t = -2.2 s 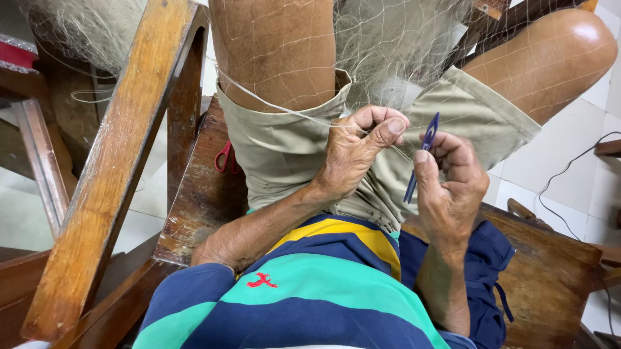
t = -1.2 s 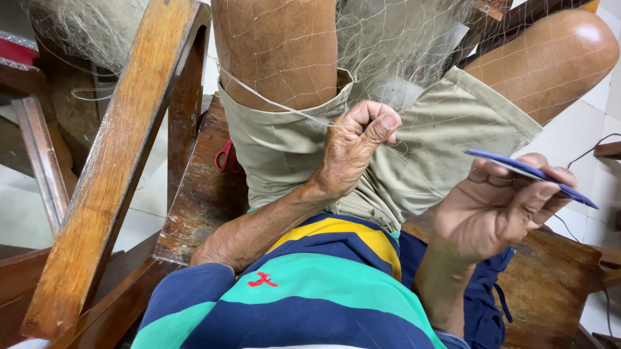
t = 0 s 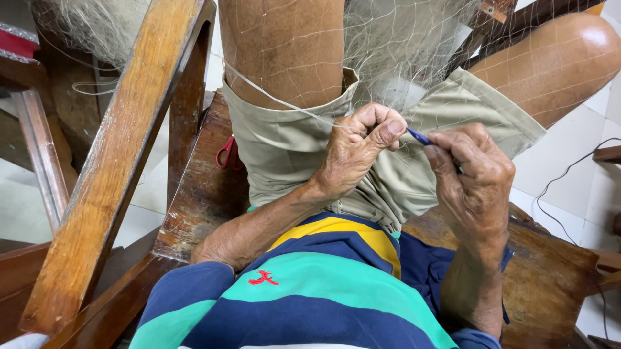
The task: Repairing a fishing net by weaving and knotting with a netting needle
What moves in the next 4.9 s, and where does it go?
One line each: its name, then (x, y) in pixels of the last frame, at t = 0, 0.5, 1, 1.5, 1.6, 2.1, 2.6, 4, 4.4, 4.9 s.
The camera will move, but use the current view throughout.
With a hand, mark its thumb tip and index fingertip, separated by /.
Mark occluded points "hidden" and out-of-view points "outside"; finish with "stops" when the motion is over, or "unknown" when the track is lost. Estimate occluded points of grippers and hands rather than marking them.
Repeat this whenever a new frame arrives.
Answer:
blue netting needle: (433, 148) (431, 143) (401, 138) (398, 141) (430, 144) (532, 134) (566, 128) (571, 159) (577, 165) (569, 182)
left hand: (398, 124)/(400, 131) (396, 125)/(400, 132) (402, 125)/(401, 133) (407, 126)/(400, 137) (404, 129)/(401, 138) (397, 130)/(394, 138) (395, 130)/(392, 138) (389, 132)/(395, 133) (386, 133)/(393, 134) (383, 132)/(396, 132)
right hand: (427, 143)/(426, 135) (417, 138)/(420, 129) (392, 141)/(397, 121) (401, 143)/(398, 126) (431, 141)/(424, 129) (555, 137)/(560, 120) (619, 123)/(566, 122) (586, 154)/(576, 159) (601, 170)/(573, 167) (594, 182)/(584, 172)

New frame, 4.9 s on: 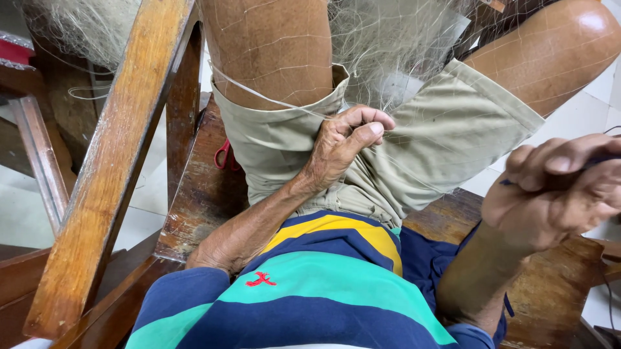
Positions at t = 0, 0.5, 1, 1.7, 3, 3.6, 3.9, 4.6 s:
blue netting needle: (568, 173) (466, 163) (439, 170) (432, 175) (440, 185) (448, 170) (471, 170) (477, 164)
left hand: (378, 127)/(392, 127) (386, 127)/(392, 124) (396, 130)/(394, 118) (402, 128)/(397, 127) (396, 129)/(391, 137) (348, 125)/(373, 108) (342, 130)/(361, 110) (348, 154)/(353, 146)
right hand: (594, 171)/(583, 161) (446, 154)/(450, 150) (405, 163)/(413, 152) (400, 166)/(407, 156) (416, 166)/(428, 159) (426, 154)/(430, 144) (462, 156)/(456, 138) (459, 153)/(448, 138)

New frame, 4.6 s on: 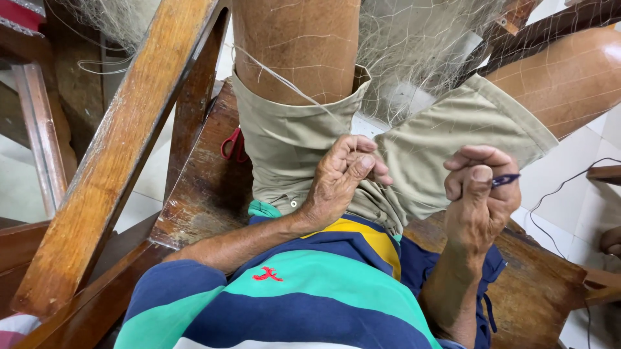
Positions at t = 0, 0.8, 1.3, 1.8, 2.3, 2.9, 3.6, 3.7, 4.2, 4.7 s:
blue netting needle: (499, 181) (532, 175) (549, 170) (532, 172) (499, 171) (528, 181) (462, 164) stops
left hand: (369, 158)/(372, 150) (365, 151)/(367, 164) (371, 150)/(378, 153) (380, 154)/(378, 146) (372, 140)/(368, 146) (370, 146)/(372, 151) (366, 149)/(368, 151) stops
right hand: (484, 169)/(470, 152) (521, 170)/(521, 150) (535, 168)/(541, 160) (519, 171)/(523, 161) (493, 174)/(503, 168) (525, 191)/(531, 172) (462, 165)/(460, 161) (459, 161)/(458, 159) (462, 161)/(461, 161) (464, 161)/(462, 160)

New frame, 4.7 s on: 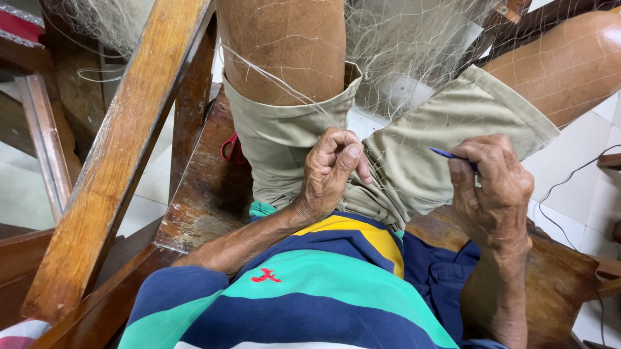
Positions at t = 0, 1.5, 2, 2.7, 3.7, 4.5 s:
blue netting needle: (454, 157) (449, 161) (464, 169) (447, 213) (426, 208) (391, 127)
left hand: (356, 148)/(359, 150) (356, 146)/(357, 144) (356, 137)/(363, 134) (438, 222)/(455, 189) (419, 211)/(437, 199) (394, 132)/(391, 118)
right hand: (457, 154)/(455, 153) (446, 170)/(453, 161) (460, 171)/(467, 167) (461, 220)/(466, 210) (418, 127)/(420, 131) (435, 125)/(433, 137)

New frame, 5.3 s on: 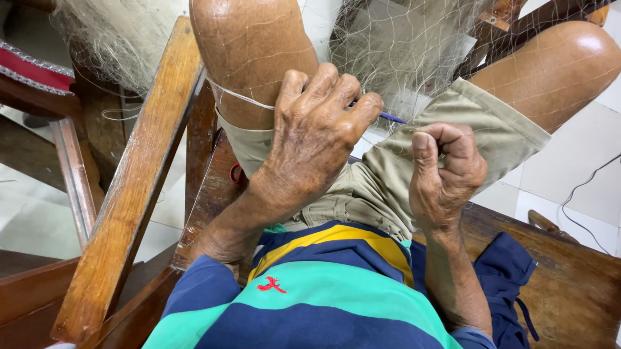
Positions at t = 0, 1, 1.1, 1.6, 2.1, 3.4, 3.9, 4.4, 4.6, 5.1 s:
blue netting needle: (380, 114) (417, 147) (417, 145) (425, 151) (510, 179) (427, 155) (453, 174) (464, 172) (465, 168) (455, 162)
left hand: (367, 103)/(365, 112) (389, 142)/(406, 132) (392, 142)/(406, 134) (369, 154)/(359, 127) (371, 126)/(386, 133) (380, 145)/(385, 141) (383, 145)/(385, 144) (381, 148)/(381, 151) (381, 147)/(380, 153) (373, 147)/(383, 147)
right hand: (424, 132)/(423, 139) (414, 146)/(416, 141) (416, 157)/(416, 139) (461, 163)/(442, 149) (568, 216)/(547, 179) (420, 147)/(423, 150) (431, 162)/(439, 167) (440, 156)/(451, 168) (440, 152)/(451, 163) (431, 147)/(439, 146)

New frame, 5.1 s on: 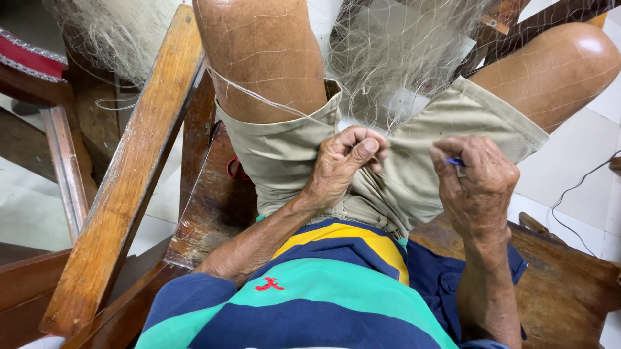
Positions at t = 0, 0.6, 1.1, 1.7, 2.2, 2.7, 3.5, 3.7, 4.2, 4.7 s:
blue netting needle: (455, 162) (484, 174) (501, 182) (483, 195) (510, 208) (498, 212) (495, 217) (493, 218) (514, 235) (486, 250)
red-handled scissors: (237, 167) (237, 167) (237, 167) (237, 167) (237, 167) hidden hidden hidden (250, 164) (458, 235)
translucent fishing net: (396, 65) (395, 64) (397, 64) (413, 61) stops
left hand: (374, 144)/(383, 145) (356, 148)/(375, 141) (363, 165)/(377, 150) (375, 189)/(379, 155) (231, 105)/(236, 114) (249, 147)/(236, 150) (238, 143)/(237, 117) (238, 139)/(243, 122) (237, 127)/(235, 134) (428, 235)/(432, 234)
right hand: (431, 147)/(440, 145) (458, 159)/(471, 134) (476, 168)/(493, 141) (459, 179)/(472, 154) (490, 188)/(498, 166) (479, 196)/(484, 172) (477, 200)/(477, 180) (474, 200)/(473, 182) (496, 215)/(494, 194) (468, 251)/(450, 201)

